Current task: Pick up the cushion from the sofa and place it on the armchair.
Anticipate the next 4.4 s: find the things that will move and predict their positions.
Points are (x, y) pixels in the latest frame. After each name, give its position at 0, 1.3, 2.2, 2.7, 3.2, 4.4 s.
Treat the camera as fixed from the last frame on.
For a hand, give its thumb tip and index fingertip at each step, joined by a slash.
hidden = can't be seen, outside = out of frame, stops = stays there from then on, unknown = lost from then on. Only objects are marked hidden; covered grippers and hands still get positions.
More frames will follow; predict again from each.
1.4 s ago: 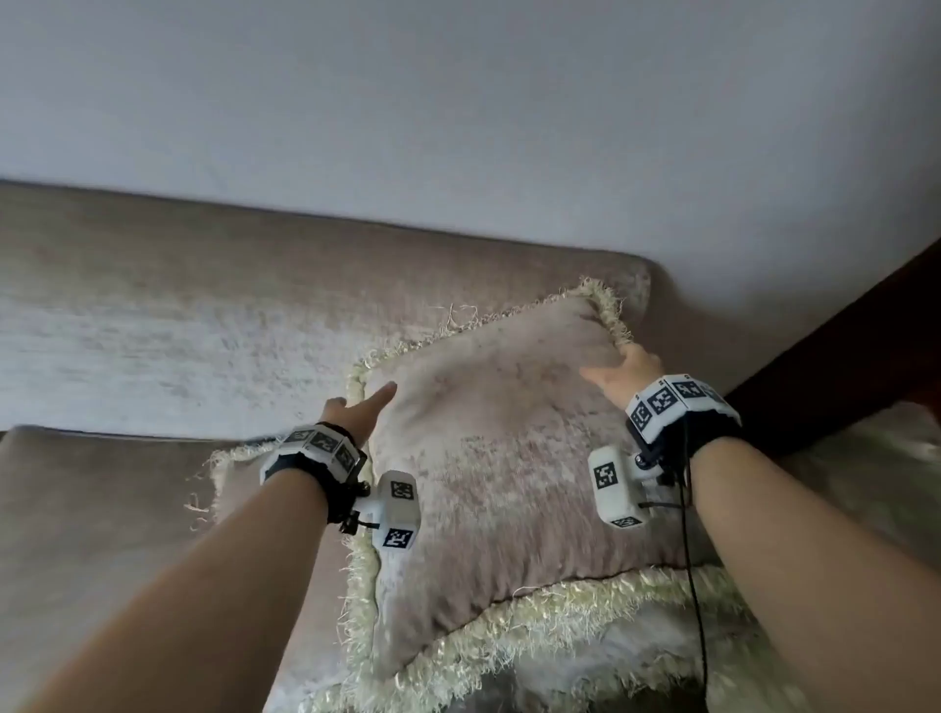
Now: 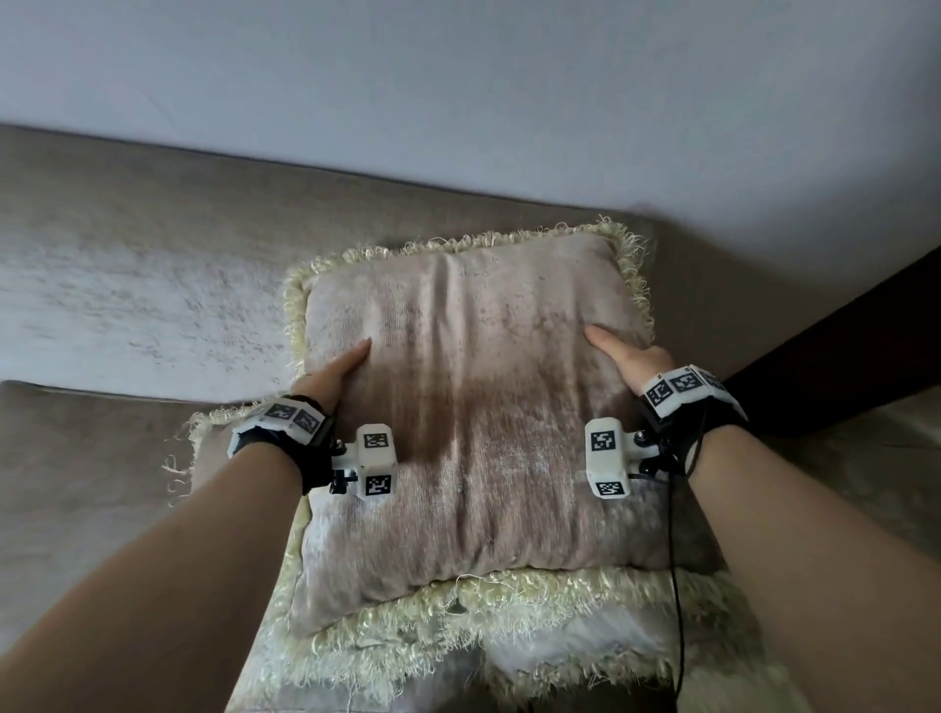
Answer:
pinkish-brown fringed velvet cushion: (478, 419) outside hidden hidden hidden hidden

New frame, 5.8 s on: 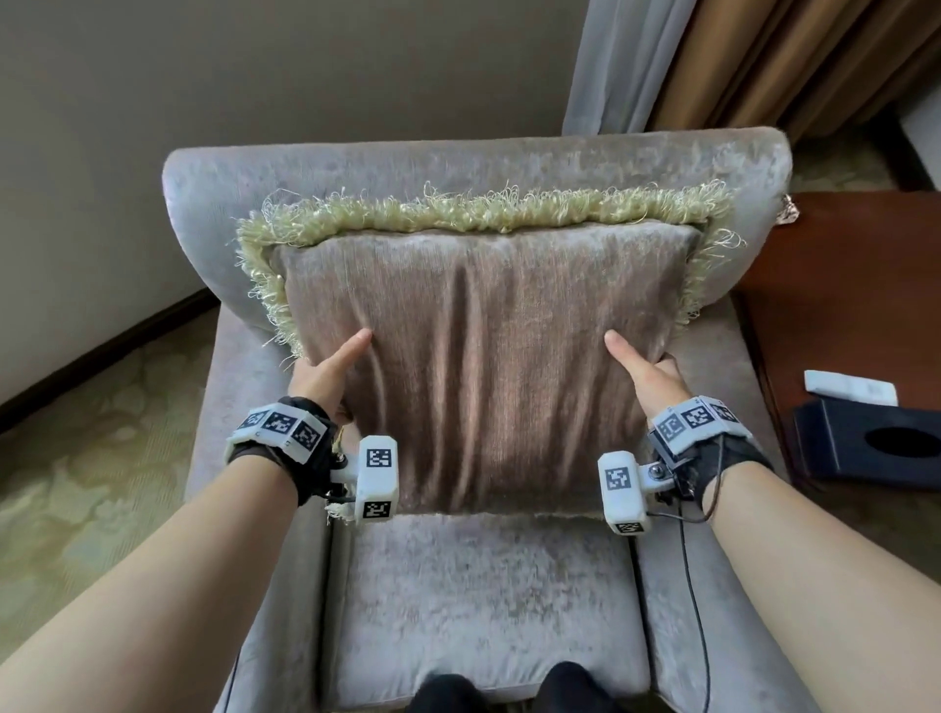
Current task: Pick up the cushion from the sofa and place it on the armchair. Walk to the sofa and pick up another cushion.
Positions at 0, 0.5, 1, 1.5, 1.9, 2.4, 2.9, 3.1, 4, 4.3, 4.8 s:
pinkish-brown fringed velvet cushion: (488, 368) (483, 369) (476, 365) (475, 372) (496, 402) (496, 402) (496, 402) (496, 402) hidden hidden hidden
left hand: (370, 323)/(339, 342) (376, 321)/(355, 352) (356, 321)/(340, 359) (367, 338)/(339, 378) (456, 264)/(409, 282) (689, 196)/(584, 138) outside unknown
right hand: (601, 325)/(637, 352) (579, 323)/(601, 359) (574, 338)/(605, 365) (588, 339)/(625, 346) (652, 300)/(667, 282) outside unknown

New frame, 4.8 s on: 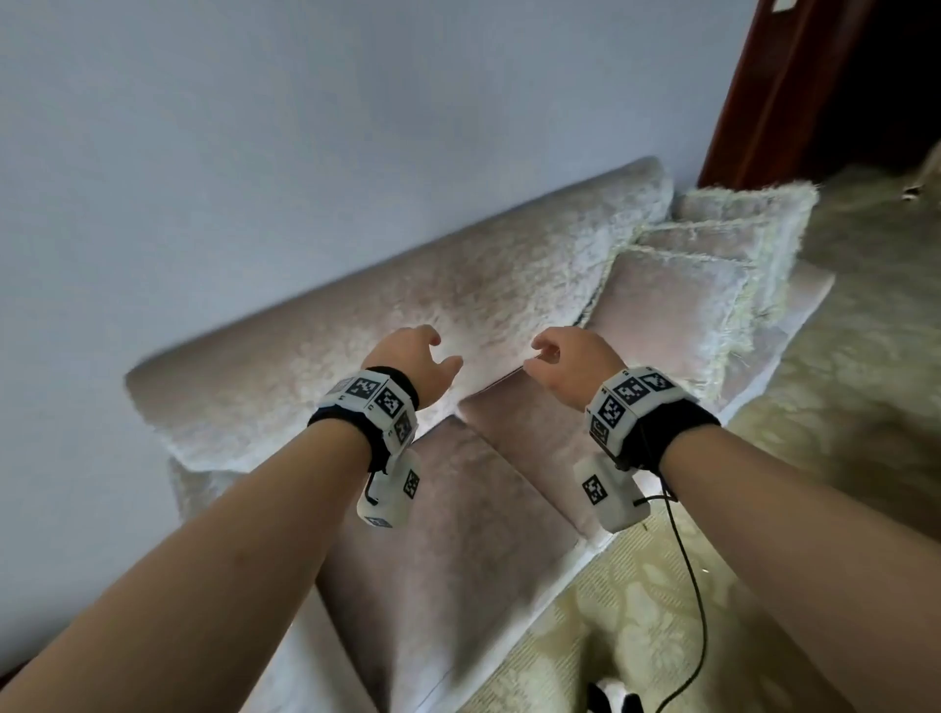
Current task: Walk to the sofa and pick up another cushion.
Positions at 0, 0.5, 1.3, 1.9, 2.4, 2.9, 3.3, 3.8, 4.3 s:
left hand: (458, 352)/(436, 337) (587, 241)/(564, 237) (732, 191)/(712, 194) (710, 187)/(686, 191) (726, 148)/(704, 155) (682, 184)/(661, 194) (643, 247)/(623, 262) (636, 299)/(623, 330) (638, 327)/(623, 358)
right hand: (525, 361)/(532, 345) (644, 239)/(641, 234) (782, 187)/(781, 188) (754, 170)/(745, 171) (766, 135)/(759, 135) (707, 165)/(695, 167) (679, 210)/(670, 213) (669, 258)/(665, 249) (666, 280)/(669, 263)

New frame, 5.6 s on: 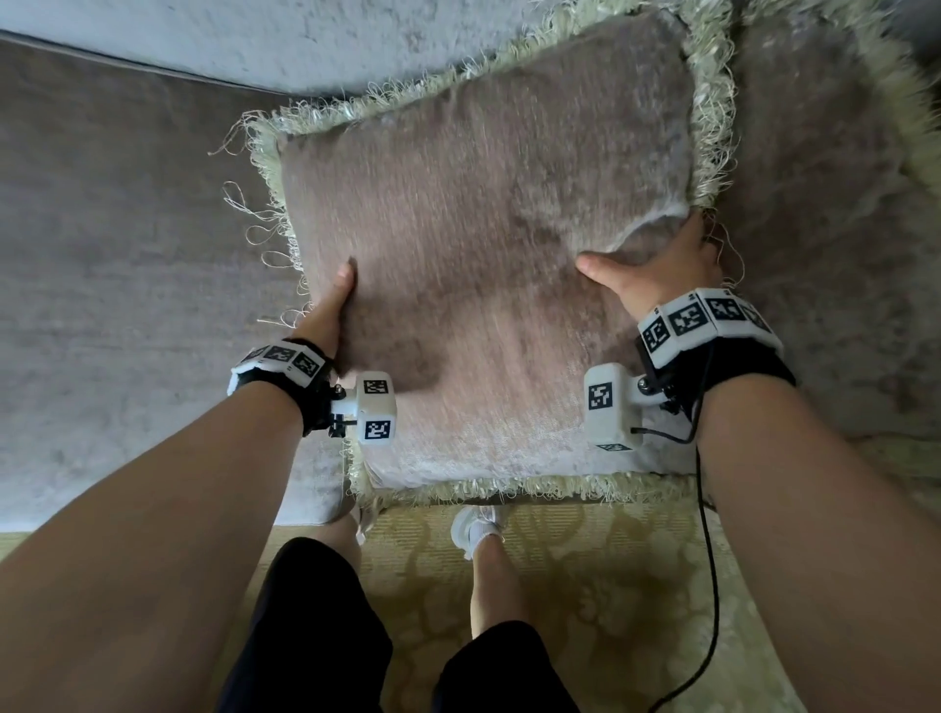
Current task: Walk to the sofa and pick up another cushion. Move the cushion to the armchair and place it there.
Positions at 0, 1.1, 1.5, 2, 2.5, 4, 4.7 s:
pinkish-brown fringed velvet cushion: (493, 272) (439, 303) (446, 84) hidden hidden hidden hidden
left hand: (366, 261)/(377, 301) (160, 311)/(182, 309) unknown
right hand: (579, 258)/(698, 213) (626, 313)/(713, 294) outside unknown

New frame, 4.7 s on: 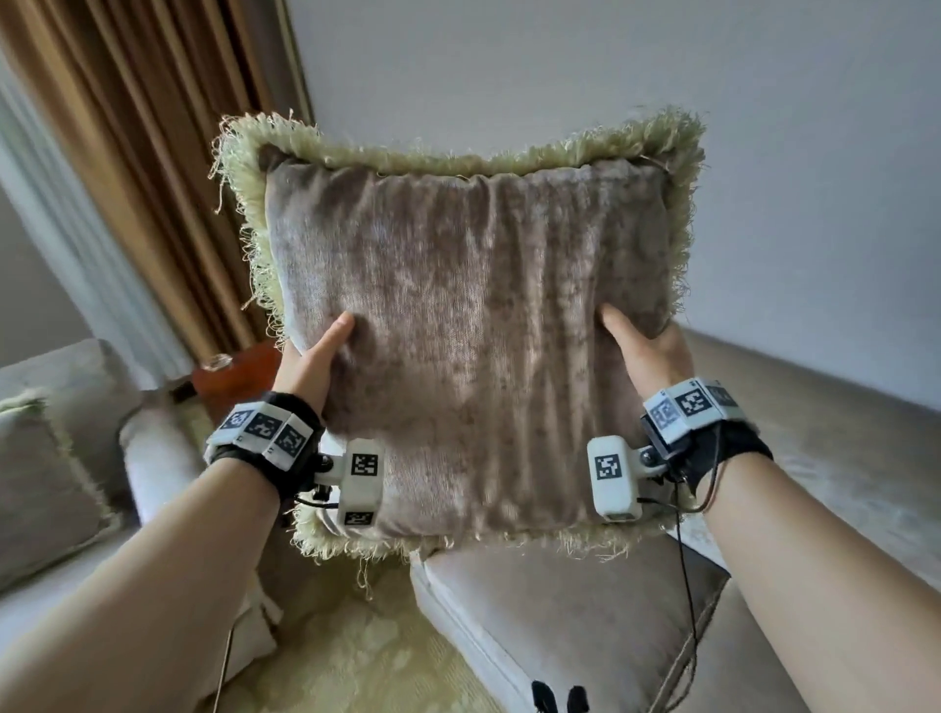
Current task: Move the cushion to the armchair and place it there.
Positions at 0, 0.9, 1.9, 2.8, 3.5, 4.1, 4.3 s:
pinkish-brown fringed velvet cushion: (473, 345) (588, 303) (626, 399) (633, 423) (626, 429) (625, 439) (625, 437)
left hand: (358, 303)/(350, 322) (528, 263)/(510, 283) (586, 349)/(576, 367) (586, 373)/(568, 405) (587, 378)/(559, 405) (579, 394)/(557, 408) (575, 397)/(558, 406)
right hand: (602, 303)/(616, 316) (692, 291)/(691, 305) (711, 404)/(746, 451) (693, 432)/(712, 470) (697, 439)/(716, 482) (692, 457)/(709, 491) (689, 455)/(709, 489)

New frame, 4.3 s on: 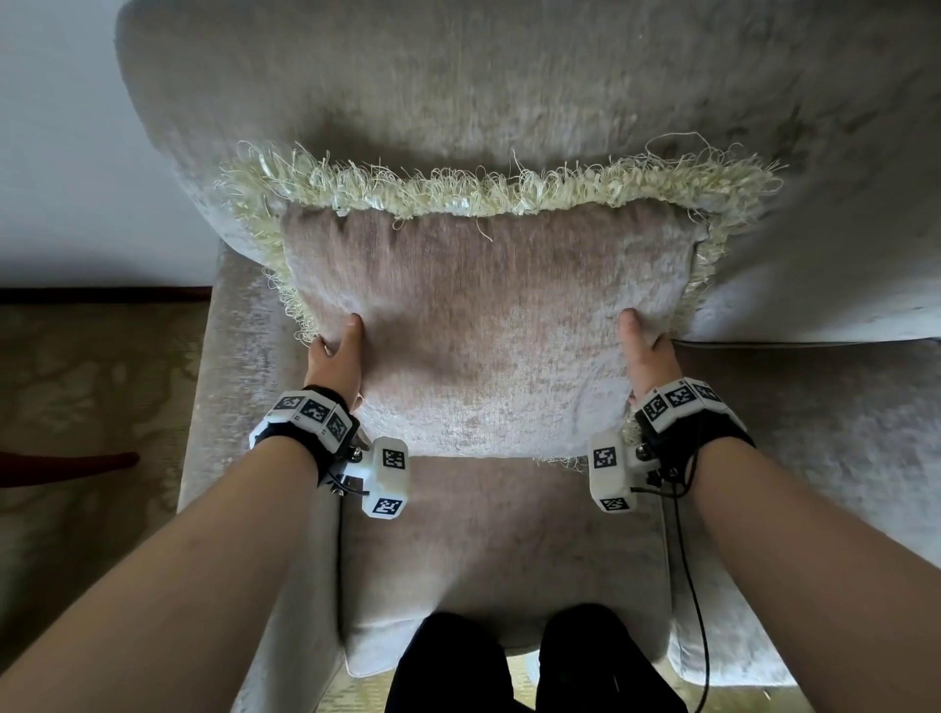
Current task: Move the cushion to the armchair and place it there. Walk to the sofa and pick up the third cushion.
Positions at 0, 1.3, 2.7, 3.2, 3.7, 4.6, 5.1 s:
pinkish-brown fringed velvet cushion: (488, 326) (525, 343) stops

